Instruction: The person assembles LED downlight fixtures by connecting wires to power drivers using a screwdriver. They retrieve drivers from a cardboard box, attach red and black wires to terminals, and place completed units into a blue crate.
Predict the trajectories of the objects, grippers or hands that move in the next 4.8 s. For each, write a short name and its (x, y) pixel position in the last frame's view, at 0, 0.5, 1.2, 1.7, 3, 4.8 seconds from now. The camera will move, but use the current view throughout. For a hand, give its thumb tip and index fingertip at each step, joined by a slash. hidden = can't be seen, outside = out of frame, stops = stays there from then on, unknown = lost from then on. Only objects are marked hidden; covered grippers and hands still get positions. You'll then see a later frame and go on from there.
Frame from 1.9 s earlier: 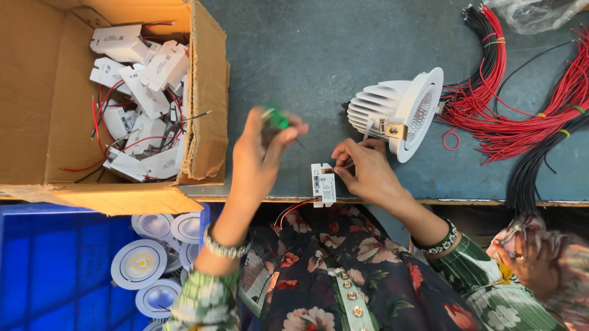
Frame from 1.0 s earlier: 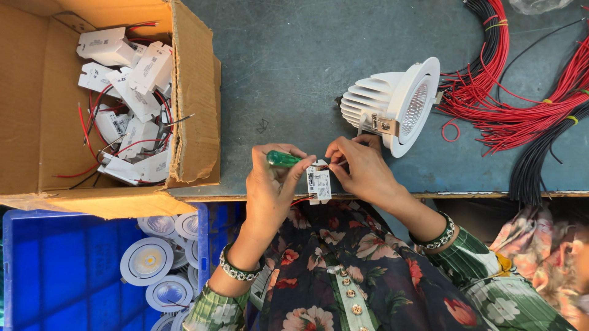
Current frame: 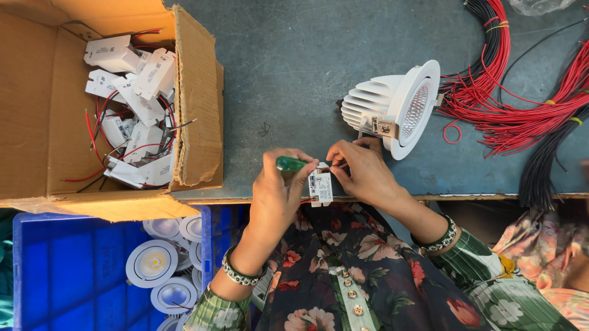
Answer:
green-handled screwdriver: (298, 165) (310, 170) (301, 103) (295, 89) stops
white finned LED downlight: (394, 109) (394, 109) (394, 109) (418, 94) (346, 220) outside
small white LED driver with wires: (320, 185) (323, 187) (323, 180) (323, 180) (306, 223) (191, 325)
left hand: (312, 165)/(289, 157) (325, 173)/(306, 164) (314, 110)/(300, 96) (425, 100)/(384, 63) (327, 222)/(293, 169) outside
right hand: (333, 169)/(332, 158) (335, 168)/(331, 149) (391, 174)/(395, 167) (429, 148)/(431, 148) (392, 137)/(401, 111) unknown

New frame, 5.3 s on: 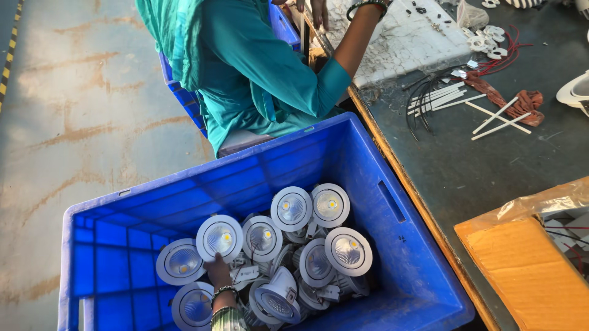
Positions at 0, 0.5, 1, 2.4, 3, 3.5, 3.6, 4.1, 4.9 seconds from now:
left hand: (216, 243)/(204, 251) (216, 246)/(197, 271) (254, 190)/(231, 191) (442, 257)/(446, 269) (453, 293)/(461, 297) outside outside outside outside

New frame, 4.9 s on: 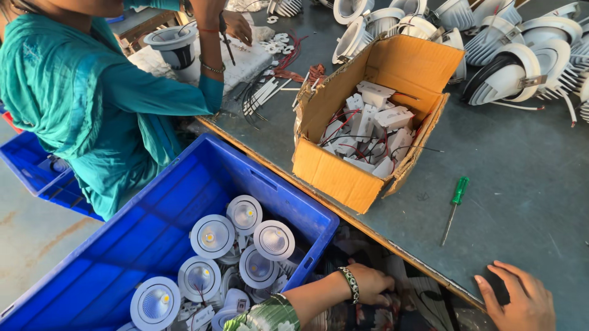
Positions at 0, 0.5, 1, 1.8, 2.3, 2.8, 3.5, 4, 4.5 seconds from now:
white finned LED downlight: (502, 75) (502, 75) (502, 75) (502, 75) (502, 75) (467, 114) (461, 112) (543, 204) (564, 235)
left hand: (386, 307)/(388, 291) (367, 260)/(394, 230) (370, 224)/(385, 229) unknown
right hand: (481, 280)/(493, 271) (473, 279)/(486, 270) (471, 278)/(476, 265) unknown

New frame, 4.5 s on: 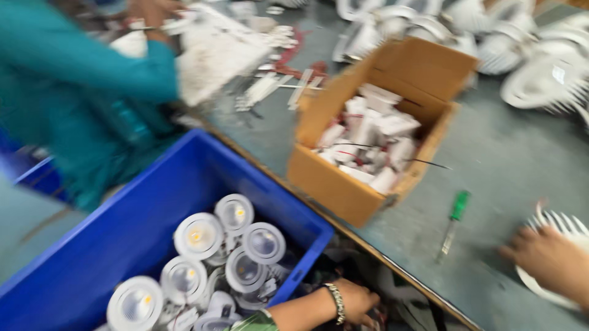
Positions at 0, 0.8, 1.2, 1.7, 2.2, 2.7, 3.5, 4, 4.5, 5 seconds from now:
white finned LED downlight: (557, 257) outside outside (575, 247) (521, 248) stops
left hand: (372, 327)/(370, 305) (370, 318)/(368, 295) (382, 317)/(382, 300) (433, 243)/(430, 231) (447, 236)/(445, 230) (448, 233)/(446, 230) (444, 233)/(439, 229) (436, 227)/(433, 226) (424, 221)/(423, 220) (398, 212)/(404, 213)
right hand: (522, 269)/(496, 245) (565, 189)/(568, 176) (513, 196)/(513, 188) (468, 219)/(467, 216) (456, 232)/(455, 227) (461, 231)/(456, 232) (447, 218)/(441, 219) (461, 231)/(451, 233) (455, 230)/(448, 231) (448, 237)/(449, 235)

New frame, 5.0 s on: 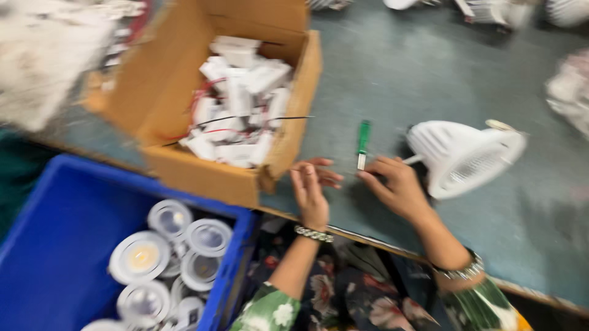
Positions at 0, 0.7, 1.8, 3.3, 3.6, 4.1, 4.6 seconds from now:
white finned LED downlight: (465, 156) (465, 156) (465, 156) (465, 156) (465, 156) (465, 156) (451, 149)
left hand: (310, 168)/(318, 167) outside (352, 177)/(348, 171) (346, 183)/(345, 171) (346, 184)/(343, 174) (340, 184)/(339, 179) (336, 182)/(336, 185)
right hand: (364, 178)/(366, 174) (359, 170)/(359, 170) (356, 174)/(357, 171) (354, 179)/(351, 181) (351, 180)/(350, 184) (349, 185)/(350, 183) (355, 183)/(357, 177)

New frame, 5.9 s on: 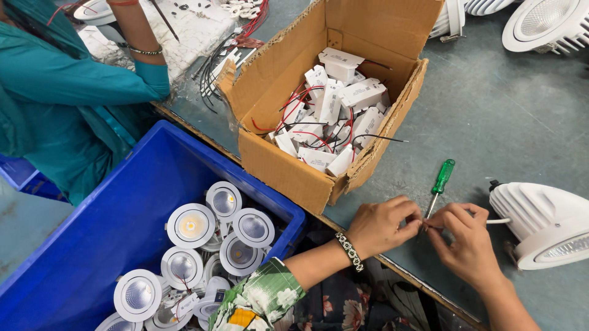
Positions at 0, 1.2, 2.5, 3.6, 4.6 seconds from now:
left hand: (419, 224)/(415, 220) (425, 227)/(424, 218) (411, 219)/(409, 230) (423, 224)/(423, 218) (416, 215)/(416, 226)
right hand: (429, 231)/(430, 226) (435, 224)/(437, 220) (428, 233)/(430, 227) (440, 221)/(439, 216) (430, 232)/(431, 225)

